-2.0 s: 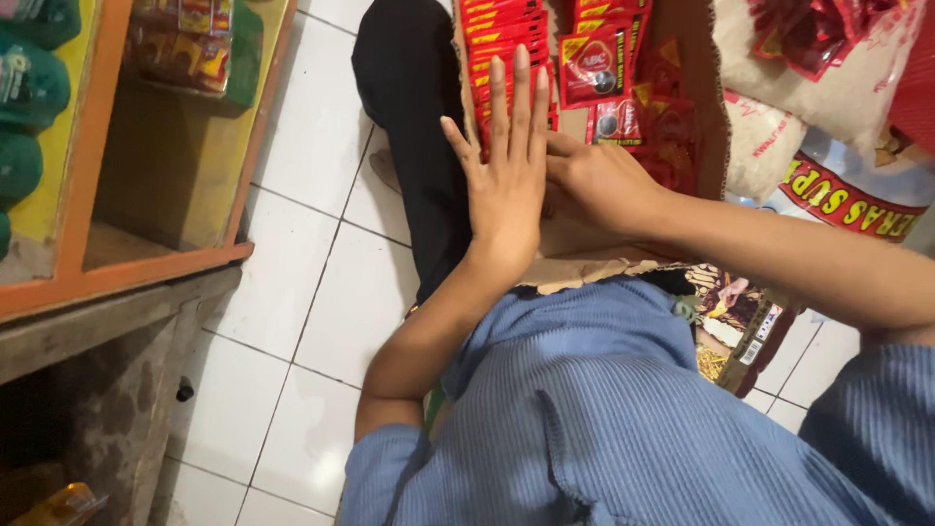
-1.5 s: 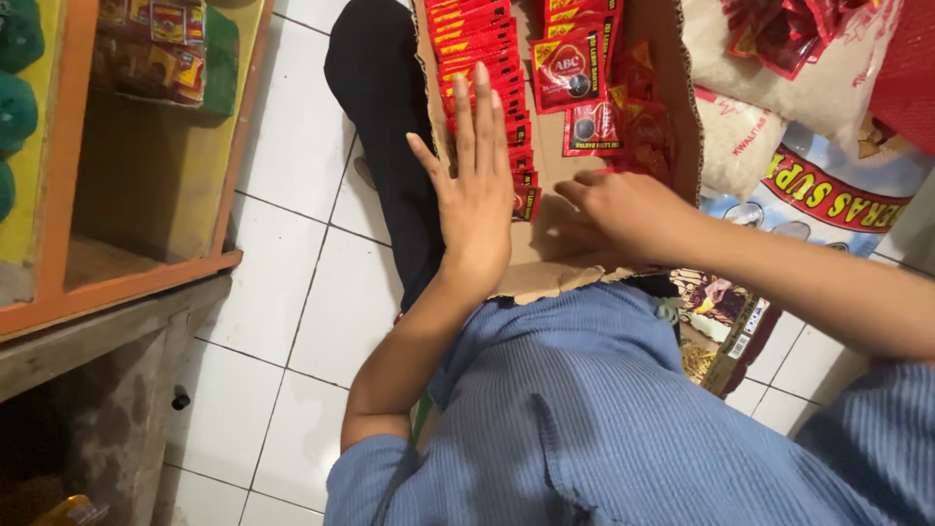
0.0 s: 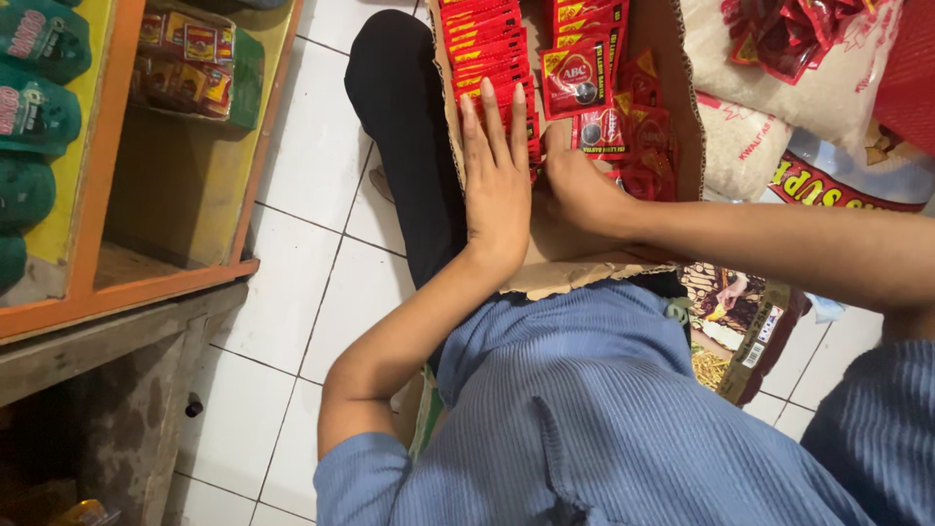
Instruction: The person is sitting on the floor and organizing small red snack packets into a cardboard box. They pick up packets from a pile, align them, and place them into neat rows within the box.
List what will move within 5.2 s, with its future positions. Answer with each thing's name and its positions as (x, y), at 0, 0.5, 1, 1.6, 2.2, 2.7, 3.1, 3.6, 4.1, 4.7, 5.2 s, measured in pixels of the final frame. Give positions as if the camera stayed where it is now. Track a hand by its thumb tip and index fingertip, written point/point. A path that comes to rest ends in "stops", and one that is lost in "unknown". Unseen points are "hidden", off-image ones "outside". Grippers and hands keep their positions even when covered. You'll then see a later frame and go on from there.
bunch of red sachets: (643, 168) (643, 168) (643, 168) (623, 191) (640, 153) (665, 191) (625, 176) (654, 144) (696, 147) (599, 160) (632, 159)
left hand: (511, 154)/(513, 90) (501, 149)/(507, 84) (508, 174)/(519, 100) (508, 165)/(514, 99) (509, 167)/(511, 99) (595, 244)/(591, 167) (578, 193)/(555, 140) (547, 176)/(558, 149) (564, 194)/(578, 150) (534, 170)/(474, 98) (539, 163)/(525, 125)
right hand: (537, 196)/(553, 152) (535, 206)/(549, 155) (643, 170)/(640, 124) (638, 172)/(640, 141) (647, 186)/(635, 159) (675, 172)/(720, 169) (595, 201)/(650, 109) (636, 161)/(662, 142) (670, 147)/(670, 118) (779, 121)/(800, 94) (683, 149)/(698, 119)

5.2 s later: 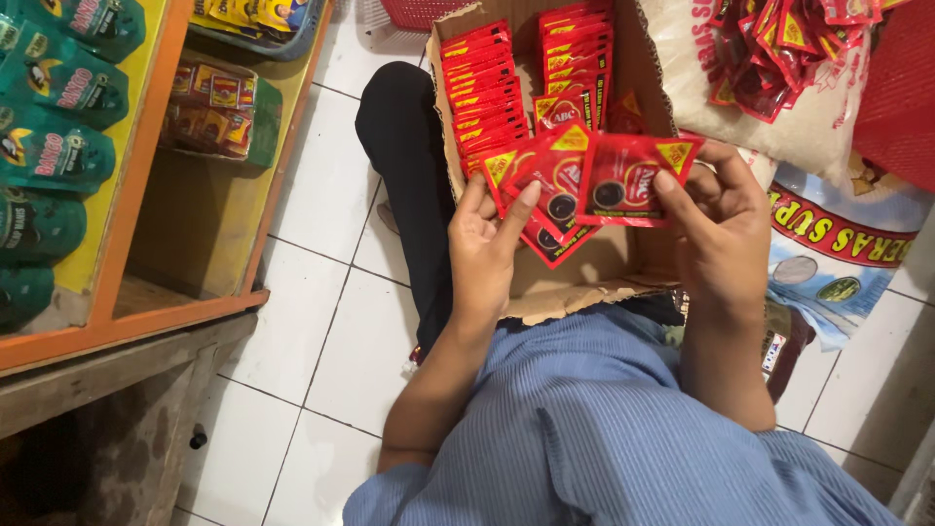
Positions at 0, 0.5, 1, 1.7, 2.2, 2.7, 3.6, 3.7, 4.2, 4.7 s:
bunch of red sachets: (584, 187) (607, 200) (600, 203) (701, 124) (705, 65) (668, 70) (652, 86) (659, 85) (599, 150) (625, 136)
left hand: (532, 190)/(519, 155) (581, 220)/(577, 174) (537, 186)/(538, 160) (576, 180)/(544, 104) (660, 230)/(583, 131) (547, 268)/(413, 188) (575, 230)/(499, 154) (570, 234)/(473, 135) (549, 175)/(558, 136) (527, 177)/(525, 147)
right hand: (665, 176)/(677, 149) (653, 172)/(659, 169) (704, 192)/(701, 195) (744, 120)/(749, 128) (732, 46)/(739, 44) (687, 68)/(694, 82) (673, 78)/(677, 94) (680, 78)/(683, 96) (649, 118)/(651, 113) (738, 84)/(729, 84)

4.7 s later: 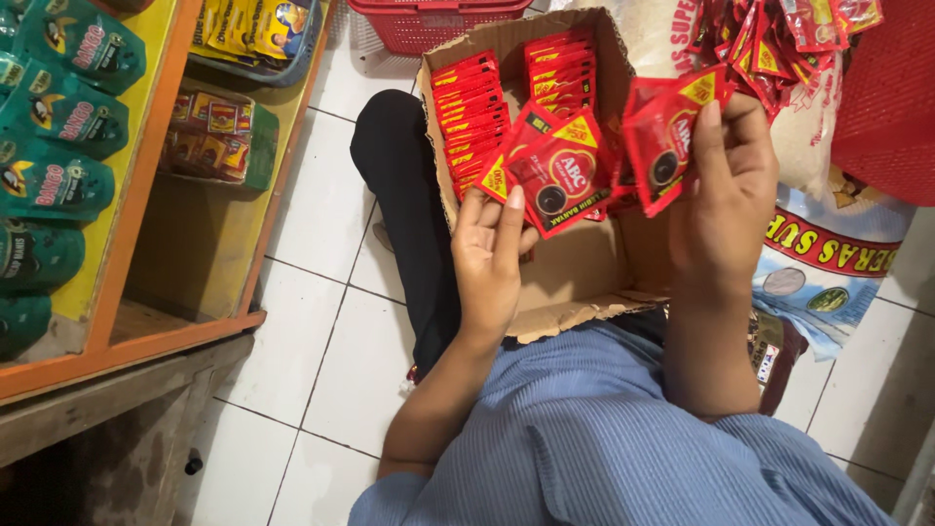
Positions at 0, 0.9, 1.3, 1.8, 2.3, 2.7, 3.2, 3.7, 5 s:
bunch of red sachets: (606, 158) (554, 153) (568, 212) (572, 194) (549, 190) (564, 194) (555, 189) (530, 205) (508, 253)
left hand: (515, 197)/(512, 169) (430, 172)/(456, 156) (527, 196)/(534, 167) (481, 186)/(527, 162) (487, 185)/(533, 158) (503, 180)/(560, 158) (495, 181)/(533, 160) (483, 175)/(517, 181) (492, 194)/(522, 196)
right hand: (711, 108)/(702, 108) (657, 152)/(669, 132) (602, 223)/(590, 186) (594, 186)/(599, 167) (543, 217)/(571, 180) (551, 207)/(629, 151) (547, 223)/(618, 153) (533, 234)/(603, 157) (579, 146)/(565, 121)

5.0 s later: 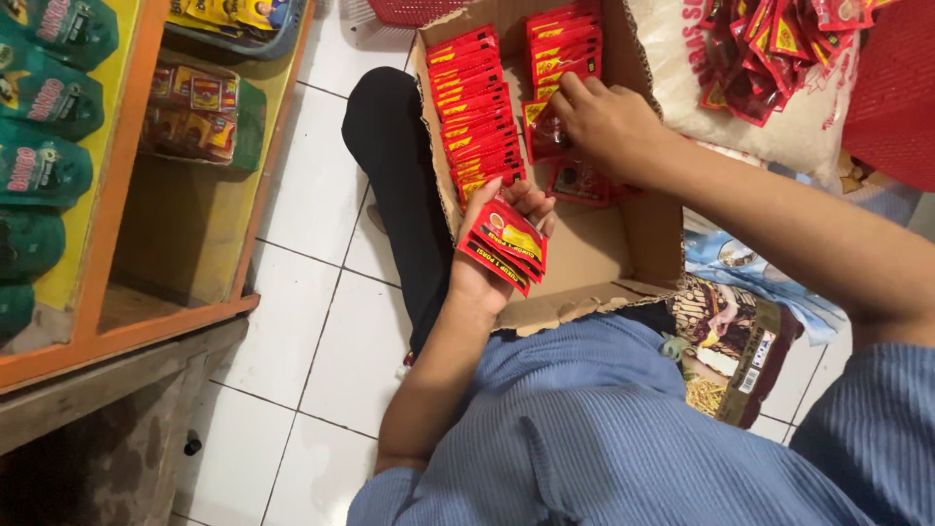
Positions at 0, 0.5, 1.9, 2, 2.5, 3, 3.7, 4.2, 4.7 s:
red ABC sachet: (581, 181) (581, 181) (569, 167) (576, 178) (607, 128) hidden hidden hidden hidden
red ABC sachet: (548, 129) (548, 122) (561, 112) stops
red ABC sachet: hidden hidden hidden hidden (623, 183) (623, 183) (613, 145) (594, 170) (509, 233)
red sachet with yellow label: hidden hidden hidden hidden hidden (620, 135) (610, 121) (600, 159) (574, 156)
left hand: (489, 183)/(520, 185) (493, 182)/(527, 179) (480, 189)/(513, 200) (473, 187)/(507, 196) (472, 192)/(507, 175) (480, 194)/(517, 181) (472, 187)/(505, 196) (478, 187)/(524, 176) (471, 198)/(522, 188)
right hand: (579, 133)/(565, 106) (574, 116)/(563, 100) (582, 158)/(589, 149) (582, 161)/(579, 147) (602, 110)/(608, 90) (493, 235)/(495, 165) (612, 162)/(612, 134) (605, 176)/(597, 134) (572, 261)/(516, 224)

